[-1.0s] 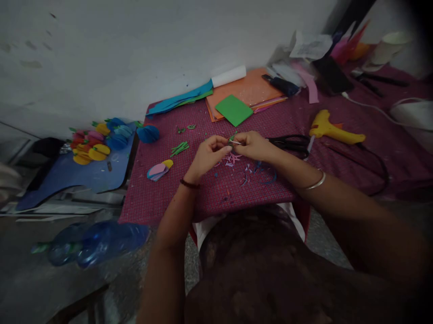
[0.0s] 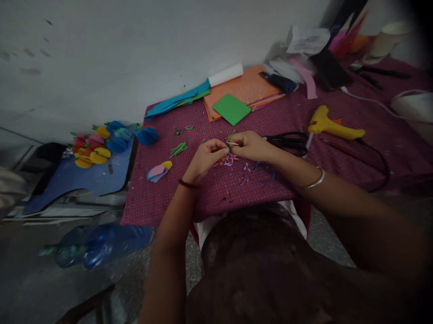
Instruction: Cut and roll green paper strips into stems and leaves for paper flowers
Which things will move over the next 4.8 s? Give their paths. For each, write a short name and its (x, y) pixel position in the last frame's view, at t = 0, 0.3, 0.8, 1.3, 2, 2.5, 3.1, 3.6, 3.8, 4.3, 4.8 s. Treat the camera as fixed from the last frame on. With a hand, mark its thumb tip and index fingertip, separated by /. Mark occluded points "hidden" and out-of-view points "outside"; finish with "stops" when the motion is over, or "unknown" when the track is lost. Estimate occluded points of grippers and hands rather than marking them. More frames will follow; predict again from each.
wooden toothpick: (234, 144) (231, 143) (235, 146) (225, 151) (239, 133) (248, 126) (249, 128) (258, 119) (249, 121) (187, 112) (214, 85)
tiny green paper leaf: (228, 145) (225, 144) (175, 128) (178, 132) stops
left hand: (230, 150)/(225, 150) (226, 146)/(223, 150) (170, 124)/(170, 129) (174, 146)/(175, 142) (177, 149)/(180, 145) (204, 164)/(209, 159) (205, 157)/(209, 158) (207, 156)/(208, 160) (206, 159)/(208, 161) stops
right hand: (232, 149)/(236, 152) (229, 150)/(233, 152) (228, 146)/(234, 152) (227, 148)/(224, 154) (236, 131)/(237, 138) (243, 124)/(242, 129) (246, 124)/(240, 125) (255, 116)/(252, 121) (242, 117)/(241, 120) (183, 110)/(188, 115) (213, 89)/(213, 88)

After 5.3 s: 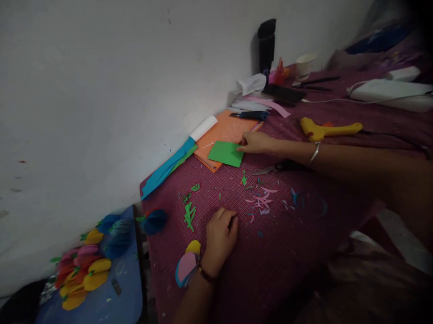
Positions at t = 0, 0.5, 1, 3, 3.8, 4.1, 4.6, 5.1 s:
green paper sheet: (227, 154) (226, 159) (252, 168) (225, 187) (229, 186) (229, 185) (226, 187) (231, 188)
left hand: (235, 218)/(238, 217) (231, 214)/(234, 216) (234, 166)/(235, 165) (246, 195)/(237, 192) (250, 194)/(234, 184) (249, 193)/(233, 182) (247, 192)/(239, 188) (223, 200)/(219, 194)
right hand: (239, 150)/(244, 145) (236, 154)/(234, 151) (246, 151)/(244, 145) (252, 179)/(251, 176) (249, 186)/(243, 182) (251, 186)/(247, 183) (250, 185)/(249, 183) (253, 184)/(256, 185)

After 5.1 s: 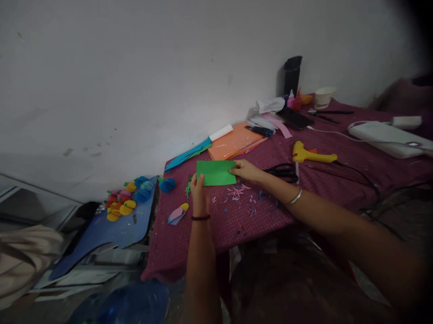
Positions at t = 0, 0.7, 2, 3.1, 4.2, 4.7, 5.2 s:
green paper sheet: (216, 173) (225, 179) (216, 174) (228, 185) (202, 174) (194, 179) (189, 177)
black-handled scissors: (279, 171) (279, 171) (279, 171) (279, 171) (263, 174) (268, 173) (222, 175)
left hand: (206, 175)/(206, 173) (209, 183)/(209, 179) (208, 173)/(210, 176) (229, 183)/(232, 187) (211, 170)/(210, 176) (206, 178)/(201, 179) (193, 175)/(194, 181)
right hand: (229, 173)/(232, 175) (232, 172)/(230, 169) (235, 172)/(230, 175) (228, 181)/(229, 184) (272, 171)/(263, 168) (281, 173)/(268, 167) (234, 177)/(224, 171)

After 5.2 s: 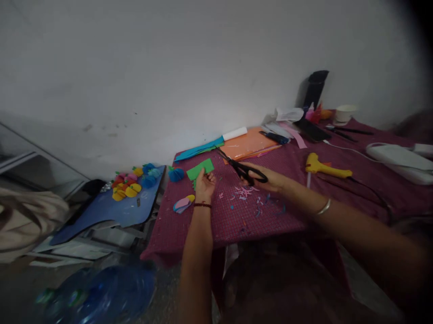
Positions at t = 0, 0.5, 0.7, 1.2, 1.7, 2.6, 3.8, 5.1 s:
black-handled scissors: (240, 168) (238, 182) (237, 181) (236, 185) (236, 185) (239, 182) (240, 183) (238, 179)
right hand: (249, 175)/(237, 168) (249, 182)/(234, 185) (248, 183)/(234, 185) (246, 185)/(235, 190) (246, 184)/(235, 190) (247, 182)/(235, 186) (247, 182)/(242, 188) (240, 186)/(230, 179)

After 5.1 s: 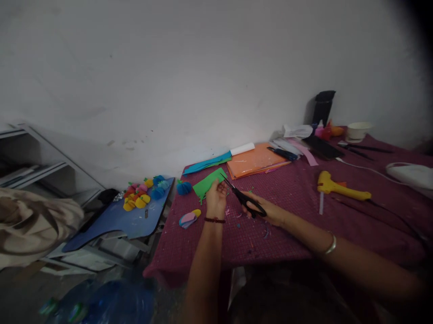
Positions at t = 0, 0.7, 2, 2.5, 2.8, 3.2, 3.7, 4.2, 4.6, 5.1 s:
green paper sheet: (209, 183) (215, 184) (216, 184) (209, 187) (203, 174) (216, 177) stops
black-handled scissors: (244, 197) (247, 197) (245, 197) (249, 193) (273, 184) (277, 186) (273, 185) (283, 190) stops
small folded green paper piece: hidden hidden hidden (230, 192) (230, 192) (230, 192) (234, 183) (241, 183) stops
left hand: (218, 180)/(217, 182) (224, 181)/(223, 183) (225, 182)/(223, 184) (219, 184)/(218, 184) (209, 180)/(207, 179) (227, 185)/(226, 180) (232, 189)/(231, 186) (240, 191)/(243, 188) (244, 192)/(244, 193) (248, 197)/(246, 193)
right hand: (246, 204)/(237, 195) (245, 202)/(237, 193) (243, 202)/(239, 194) (247, 197)/(243, 190) (276, 190)/(270, 180) (282, 193)/(278, 184) (272, 188)/(267, 187) (248, 186)/(242, 180) (247, 194)/(244, 182) (251, 191)/(249, 192)

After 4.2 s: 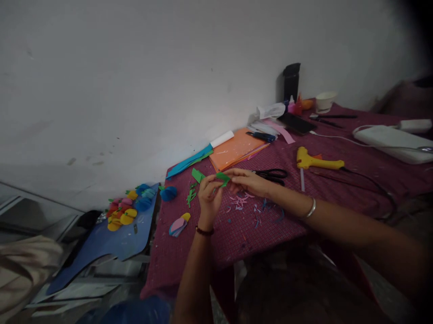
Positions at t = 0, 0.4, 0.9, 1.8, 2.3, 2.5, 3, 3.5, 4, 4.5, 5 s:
small folded green paper piece: (223, 178) (225, 180) (224, 180) (225, 182) (233, 195) (233, 197) (235, 200) (237, 199) (234, 195) (218, 187) (227, 185)
left hand: (222, 188)/(224, 185) (227, 188)/(226, 189) (232, 192)/(228, 189) (228, 191)/(228, 191) (232, 198)/(231, 197) (235, 200)/(235, 198) (236, 202)/(235, 200) (237, 202)/(237, 200) (238, 199)/(235, 200) (219, 192)/(217, 194) (229, 194)/(230, 196)
right hand: (230, 181)/(223, 176) (230, 189)/(225, 177) (234, 185)/(232, 187) (229, 191)/(232, 189) (232, 190)/(228, 188) (232, 196)/(229, 194) (236, 200)/(230, 198) (235, 199)/(230, 198) (232, 201)/(225, 192) (233, 188)/(233, 185) (233, 190)/(234, 192)

